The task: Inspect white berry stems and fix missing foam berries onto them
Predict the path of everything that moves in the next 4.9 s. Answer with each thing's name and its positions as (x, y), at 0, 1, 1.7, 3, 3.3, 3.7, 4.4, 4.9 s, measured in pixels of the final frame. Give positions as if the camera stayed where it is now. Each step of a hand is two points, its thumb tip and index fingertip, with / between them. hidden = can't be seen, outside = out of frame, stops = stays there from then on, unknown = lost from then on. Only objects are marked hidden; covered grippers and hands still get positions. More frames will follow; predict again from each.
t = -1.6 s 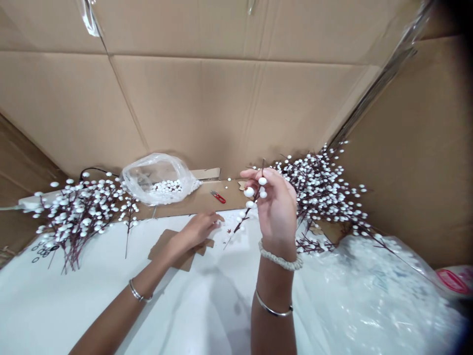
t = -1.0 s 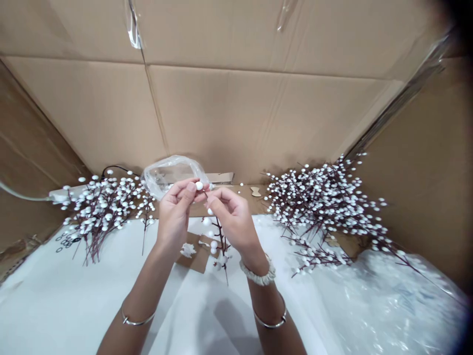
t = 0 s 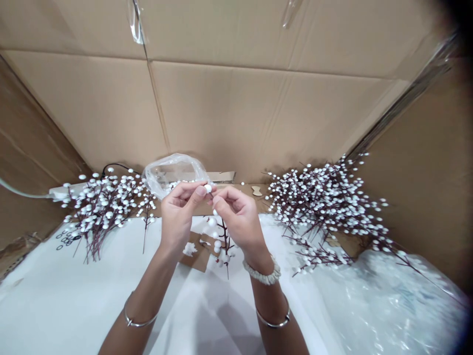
white berry stem: (223, 234) (223, 231) (221, 230) hidden (67, 193) hidden hidden hidden
right hand: (213, 197)/(216, 210) (212, 196)/(213, 208) (212, 195)/(211, 207) (208, 191)/(213, 185) (229, 180)/(228, 185) (320, 176)/(314, 183) (290, 225)/(285, 219) (295, 219)/(294, 219)

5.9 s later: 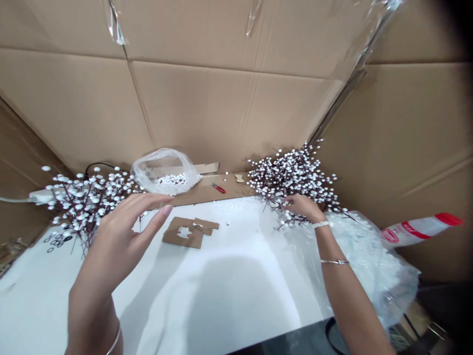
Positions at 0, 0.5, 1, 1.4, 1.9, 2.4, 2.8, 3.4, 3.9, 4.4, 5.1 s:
small bunch of white berry stems: (291, 213) (292, 196) (295, 190) (296, 186) (301, 192) (302, 196) (292, 197) (294, 197) (287, 195) (287, 192) (286, 185)
left hand: (169, 211)/(171, 202) (164, 210)/(167, 202) (205, 203)/(203, 187) (268, 196)/(265, 193) (274, 202)/(273, 198) (277, 201)/(279, 195) (274, 200)/(281, 196) (280, 196)/(285, 191) (273, 189)/(264, 168) (266, 200)/(271, 205) (263, 188)/(266, 193)
right hand: (284, 208)/(283, 208) (302, 181)/(304, 184) (307, 170)/(309, 173) (293, 169)/(295, 177) (289, 176)/(294, 184) (284, 175)/(289, 185) (276, 181)/(281, 188) (280, 184)/(282, 188) (283, 180)/(287, 186) (290, 176)/(288, 183) (280, 190)/(275, 192)

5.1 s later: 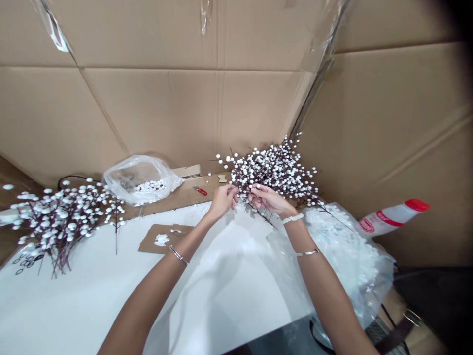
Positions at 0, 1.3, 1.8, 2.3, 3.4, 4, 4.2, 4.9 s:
white berry stem with bare tips: (232, 173) (232, 165) (245, 170) (191, 161) (7, 145) (35, 151) (79, 155) (108, 148)
small cardboard glue strip: (180, 232) (180, 232) (180, 232) (180, 232) (177, 235) (150, 189) (133, 175) (130, 173)
small bunch of white berry stems: (249, 187) (249, 168) (257, 176) hidden hidden hidden hidden hidden
left hand: (237, 190)/(240, 195) (229, 187)/(231, 188) (236, 189)/(238, 191) (195, 179)/(194, 181) (49, 194)/(57, 190) (67, 192)/(74, 189) (92, 190)/(99, 190) (123, 190)/(124, 196)
right hand: (251, 190)/(250, 192) (246, 178)/(246, 176) (256, 182)/(256, 183) (243, 195)/(244, 199) (199, 233)/(197, 230) (165, 201)/(178, 198) (150, 190)/(162, 191) (151, 193)/(152, 188)

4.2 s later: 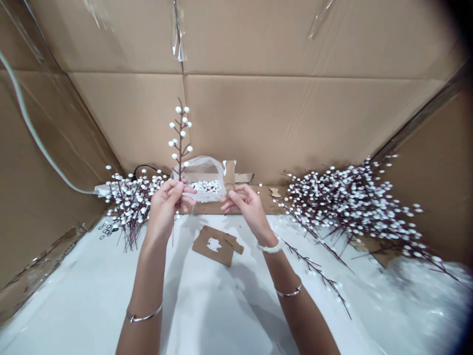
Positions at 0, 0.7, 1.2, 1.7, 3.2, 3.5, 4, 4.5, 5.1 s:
white berry stem with bare tips: (181, 148) (209, 144) (215, 141) (213, 142) (241, 156) (241, 156) (239, 155) (232, 153) (238, 156)
small cardboard glue strip: (230, 176) (234, 172) (227, 175) (226, 176) (257, 164) (256, 164) (255, 164) (248, 166) (272, 158)
left hand: (188, 183)/(185, 183) (215, 188)/(208, 194) (218, 190)/(213, 196) (218, 189)/(212, 196) (232, 197)/(221, 201) (233, 197)/(221, 201) (231, 196)/(220, 201) (227, 193)/(215, 198) (223, 195)/(216, 202)
right hand: (230, 192)/(234, 195) (230, 195)/(231, 191) (229, 196)/(229, 192) (228, 196)/(228, 194) (245, 185)/(249, 186) (244, 186)/(248, 187) (243, 186)/(247, 187) (239, 189)/(243, 188) (264, 180)/(268, 179)

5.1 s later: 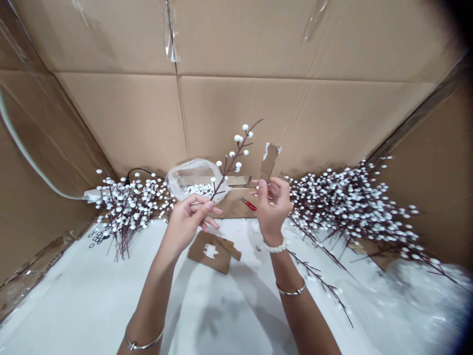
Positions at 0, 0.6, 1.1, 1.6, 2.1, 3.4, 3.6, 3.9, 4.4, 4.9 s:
white berry stem with bare tips: (234, 160) (245, 169) (243, 166) (241, 164) (238, 178) (241, 183) (241, 183) (240, 180) (230, 173) (221, 170)
small cardboard glue strip: (269, 163) (272, 163) (270, 164) (268, 164) (287, 160) (287, 160) (287, 160) (285, 160) (278, 162) (227, 238)
left hand: (219, 201)/(211, 208) (224, 207)/(217, 214) (222, 206)/(216, 212) (221, 204)/(215, 212) (211, 211)/(205, 219) (213, 213)/(207, 223) (213, 213)/(207, 223) (212, 212)/(205, 221) (205, 208)/(199, 217) (195, 209)/(190, 214)
right hand: (261, 184)/(265, 183) (267, 183)/(270, 180) (266, 182)/(269, 180) (265, 182)/(268, 181) (278, 178)/(282, 181) (276, 178)/(281, 181) (276, 178)/(280, 181) (274, 178)/(278, 181) (268, 178)/(273, 181) (236, 238)/(235, 240)

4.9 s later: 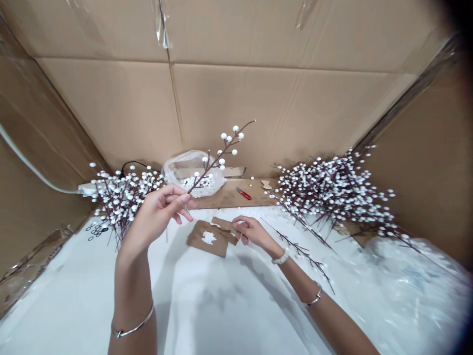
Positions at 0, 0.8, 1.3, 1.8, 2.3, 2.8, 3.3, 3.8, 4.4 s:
white berry stem with bare tips: (217, 158) (220, 149) (252, 150) (266, 140) (254, 143) (232, 145) (235, 146) (236, 148) (232, 138)
white foam berry: hidden hidden hidden hidden (202, 171) (217, 171) (221, 172) (224, 172) (225, 172)
left hand: (194, 195)/(189, 201) (205, 190)/(200, 196) (199, 180)/(201, 186) (210, 178)/(207, 174) (205, 168)/(201, 168) (215, 166)/(213, 168) (221, 168)/(217, 172) (224, 171)/(218, 173) (225, 173)/(219, 175)
right hand: (232, 224)/(232, 227) (226, 194)/(219, 194) (240, 170)/(237, 175) (256, 165)/(253, 170) (246, 166)/(242, 173) (225, 179)/(220, 179) (227, 180)/(229, 183) (231, 177)/(233, 181) (230, 178)/(230, 181)

